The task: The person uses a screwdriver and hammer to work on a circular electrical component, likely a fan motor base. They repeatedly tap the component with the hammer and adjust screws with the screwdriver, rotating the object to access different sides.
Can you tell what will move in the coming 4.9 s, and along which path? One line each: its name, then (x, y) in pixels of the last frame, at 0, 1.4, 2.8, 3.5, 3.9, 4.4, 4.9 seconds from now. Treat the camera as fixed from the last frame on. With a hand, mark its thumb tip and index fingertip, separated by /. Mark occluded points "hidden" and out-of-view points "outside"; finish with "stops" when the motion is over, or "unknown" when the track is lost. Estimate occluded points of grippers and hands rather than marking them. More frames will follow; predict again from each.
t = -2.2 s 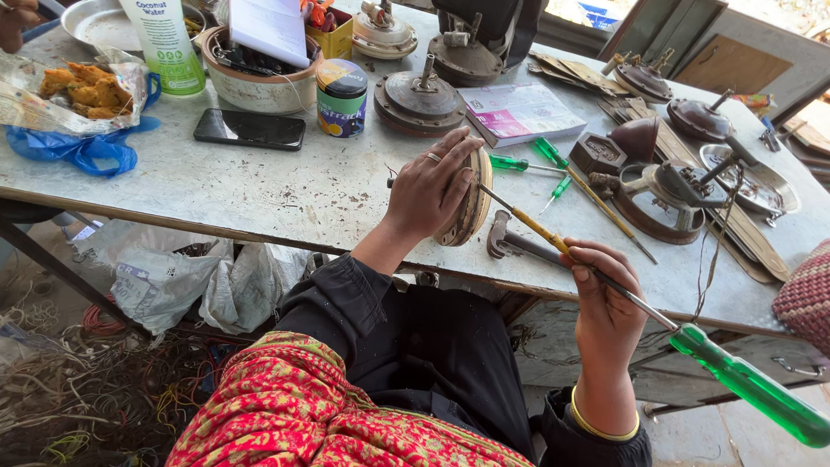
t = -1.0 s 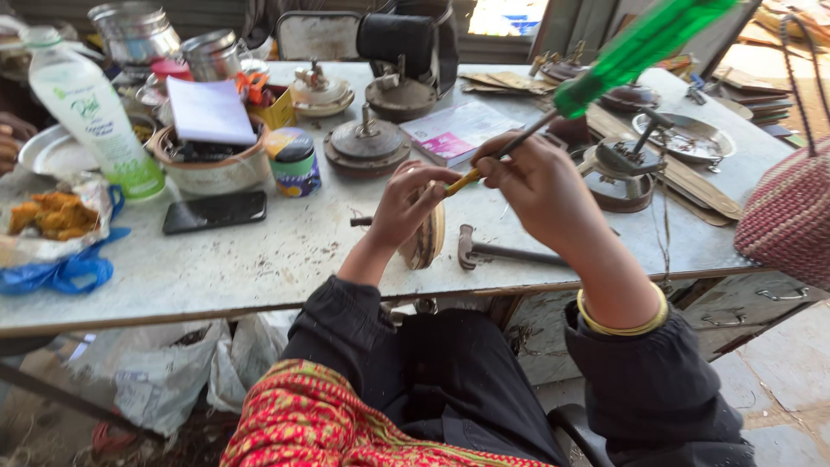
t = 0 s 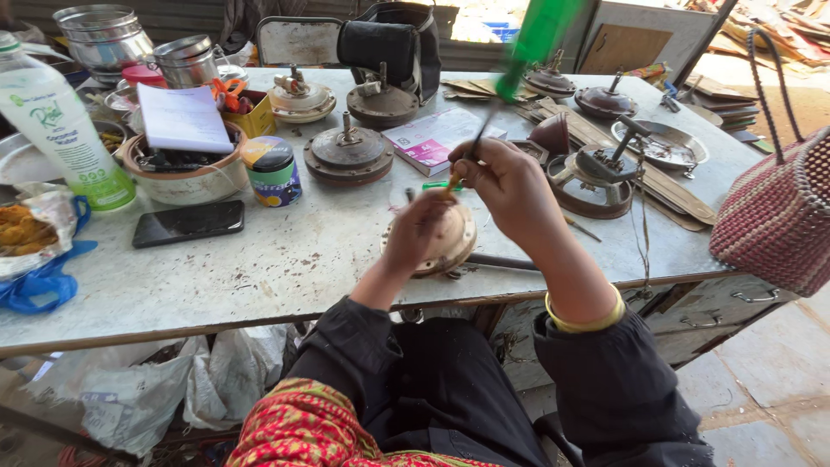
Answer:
cream round fan motor: (437, 236) (411, 227) (377, 220) (374, 222) (371, 226) stops
long green-handled screwdriver with yellow sleeve: (485, 127) (551, 262) (531, 238) (545, 231) (536, 232) stops
dark hexagonal iron weight: (529, 153) (529, 153) (529, 153) (529, 153) (529, 153) (510, 160) (501, 169)
left hand: (444, 206)/(454, 198) (375, 201)/(388, 210) (326, 214)/(338, 212) (332, 214)/(333, 213) (333, 218)/(337, 215) (324, 223)/(328, 217) (322, 224)/(329, 218)
right hand: (463, 169)/(458, 160) (526, 275)/(514, 272) (529, 251)/(530, 240) (537, 215)/(534, 207) (504, 171)/(501, 164) (505, 159)/(508, 156) (479, 173)/(513, 145)

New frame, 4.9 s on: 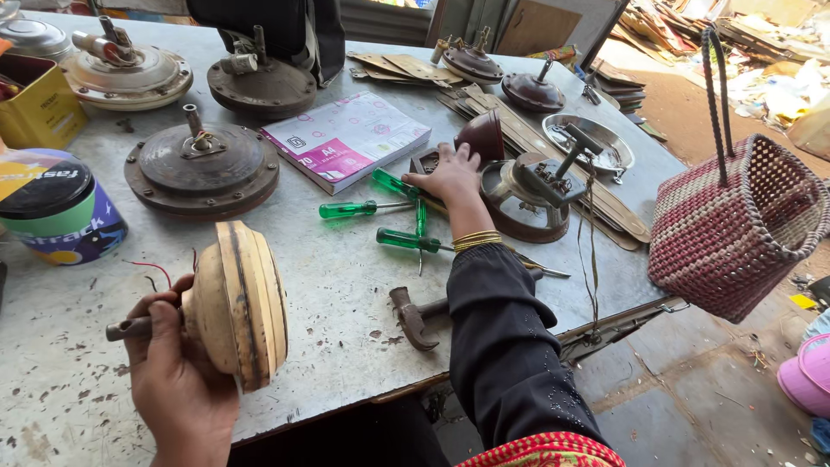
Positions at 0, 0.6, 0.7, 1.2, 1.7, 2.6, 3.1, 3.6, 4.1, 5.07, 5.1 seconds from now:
cream round fan motor: (236, 306) (235, 318) (236, 319) (232, 323) (231, 324) (327, 250) (327, 244) (342, 255) (275, 267) (313, 255) (315, 254)
dark hexagonal iron weight: (432, 173) (436, 159) (438, 145) (338, 211) (325, 297) stops
left hand: (150, 312)/(165, 299) (125, 321)/(174, 322) (124, 325)/(169, 324) (119, 327)/(161, 325) (115, 329)/(160, 324) (214, 245)/(262, 235) (237, 238)/(281, 212) (249, 234)/(275, 226) (168, 267)/(218, 246) (233, 252)/(199, 236) (235, 254)/(203, 236)
right hand: (406, 182)/(447, 146) (417, 168)/(470, 116) (417, 156)/(472, 102) (326, 260)/(341, 138) (309, 363)/(289, 238) (363, 332)/(359, 180) (376, 328)/(346, 221) (337, 352)/(310, 286) (316, 374)/(314, 218) (301, 350)/(366, 249) (303, 349)/(369, 250)

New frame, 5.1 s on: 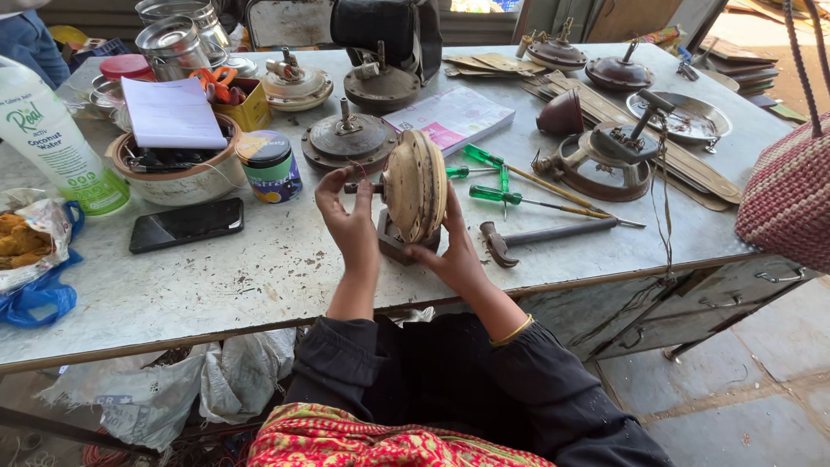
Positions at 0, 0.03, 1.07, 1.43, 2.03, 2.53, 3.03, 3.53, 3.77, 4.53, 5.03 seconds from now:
cream round fan motor: (415, 187) (416, 187) (406, 186) (411, 196) (403, 197) (401, 194) (400, 195) (403, 198) (402, 197) (400, 200) (403, 206)
long green-handled screwdriver with yellow sleeve: (552, 206) (552, 206) (552, 206) (552, 206) (550, 212) (550, 208) (702, 199) (666, 250) (640, 248) (598, 222) (607, 246)
left hand: (368, 183)/(350, 174) (369, 184)/(352, 173) (434, 158)/(422, 133) (421, 156)/(410, 123) (413, 159)/(402, 130) (395, 156)/(413, 143) (393, 155)/(407, 138) (411, 156)/(407, 139) (418, 156)/(403, 139) (406, 159)/(403, 143) (404, 177)/(408, 157)
right hand: (406, 252)/(449, 183) (407, 252)/(452, 184) (400, 250)/(437, 194) (402, 254)/(441, 194) (537, 212)/(538, 198) (535, 209)/(533, 201) (710, 205)/(728, 201) (679, 257)/(684, 255) (650, 251)/(734, 238) (603, 215)/(640, 227) (618, 238)/(652, 254)

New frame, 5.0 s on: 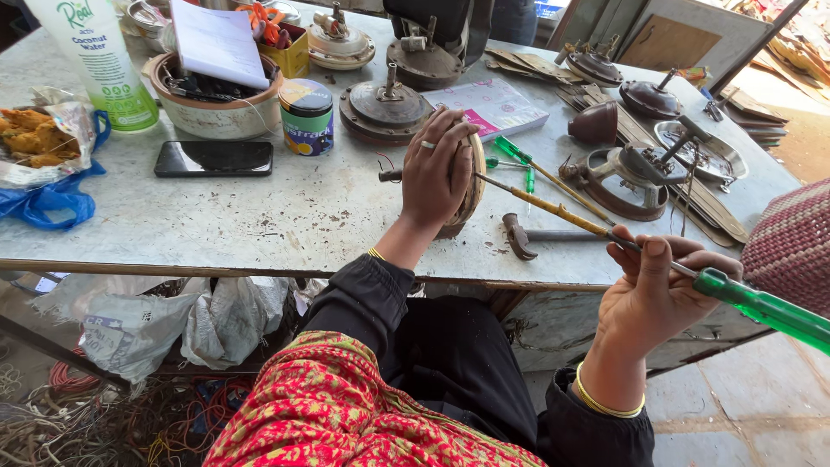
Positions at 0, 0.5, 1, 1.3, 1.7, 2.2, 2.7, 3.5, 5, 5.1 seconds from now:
cream round fan motor: (456, 175) (459, 171) (464, 166) (477, 167) (462, 160) (442, 167) (459, 169) (460, 165) (454, 162) (454, 161)
long green-handled screwdriver with yellow sleeve: (638, 249) (638, 244) (643, 247) (650, 252) (629, 258) (615, 253) (647, 216) (651, 145) (641, 173) (640, 172)
left hand: (465, 146)/(472, 127) (480, 146)/(472, 115) (496, 181)/(456, 111) (498, 218)/(468, 117) (475, 218)/(441, 115) (463, 218)/(415, 118) (497, 199)/(490, 136) (509, 171)/(481, 153) (502, 178)/(500, 117) (503, 177)/(499, 116)
right hand: (662, 240)/(690, 260) (653, 239)/(694, 244) (657, 238)/(690, 241) (662, 245)/(692, 246) (634, 259)/(663, 252) (601, 250)/(638, 238) (632, 207)/(676, 178) (641, 136)/(681, 95) (718, 157)/(782, 115) (717, 159)/(781, 114)

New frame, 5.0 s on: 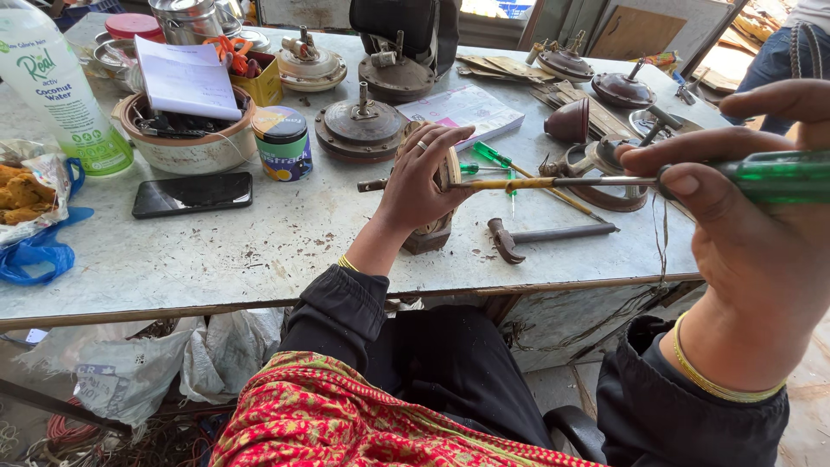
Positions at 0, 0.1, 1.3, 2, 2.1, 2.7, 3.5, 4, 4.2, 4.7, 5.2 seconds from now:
long green-handled screwdriver with yellow sleeve: (610, 182) (609, 181) (610, 118) (605, 93) (605, 85) (613, 83) (607, 87) (609, 91) (608, 97) (571, 76) (564, 80)
claw hammer with dark handle: (549, 235) (549, 235) (549, 235) (549, 235) (549, 235) (549, 235) (549, 235) (549, 235) (549, 235) (556, 250) (551, 255)
left hand: (481, 191)/(471, 131) (482, 190)/(471, 130) (481, 184)/(470, 132) (479, 184)/(469, 130) (482, 183)/(474, 133) (498, 175)/(486, 125) (517, 140)/(531, 123) (518, 139)/(534, 135) (518, 141)/(535, 137) (500, 130)/(520, 119) (506, 132)/(523, 122)
right hand: (682, 162)/(741, 114) (681, 164)/(740, 114) (705, 63)/(736, 38) (700, 21)/(687, 35) (695, 6)/(674, 20) outside outside/(687, 10) (652, 66)/(668, 18) (574, 178)/(578, 131) (544, 255)/(535, 237) (550, 261)/(549, 241)

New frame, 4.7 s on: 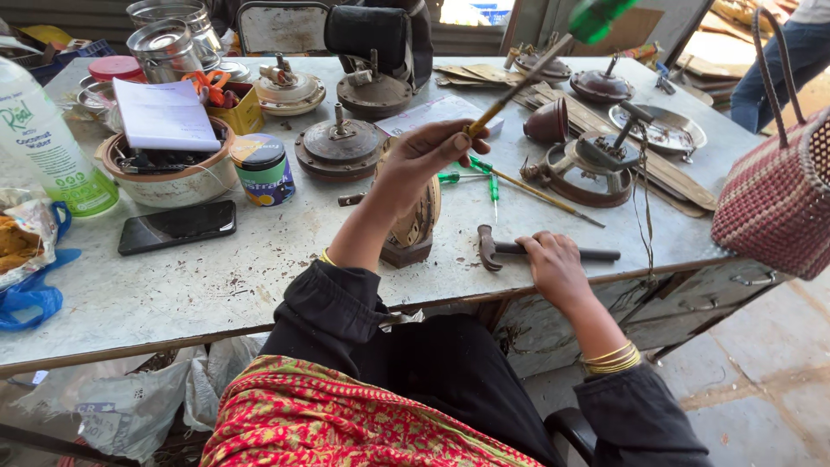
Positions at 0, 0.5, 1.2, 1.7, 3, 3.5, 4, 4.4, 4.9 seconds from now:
long green-handled screwdriver with yellow sleeve: (525, 83) (519, 87) (497, 85) (499, 85) (499, 81) (483, 84) (508, 122) (561, 109) (574, 220)
claw hammer with dark handle: (542, 250) (535, 257) (550, 236) hidden hidden (530, 245) (517, 241) stops
left hand: (462, 141)/(482, 128) (469, 143)/(486, 130) (450, 145)/(467, 128) (449, 146)/(465, 128) (453, 146)/(471, 133) (445, 148)/(465, 137) (448, 166)/(459, 145) (410, 165)/(404, 135) (381, 233)/(369, 146)
right hand: (531, 256)/(521, 239) (535, 262)/(533, 242) (548, 265)/(550, 238) (706, 126)/(724, 66) (654, 135)/(635, 97) (533, 254)/(522, 224) (479, 138)/(492, 77) (560, 73)/(537, 65) (561, 220)/(565, 212)

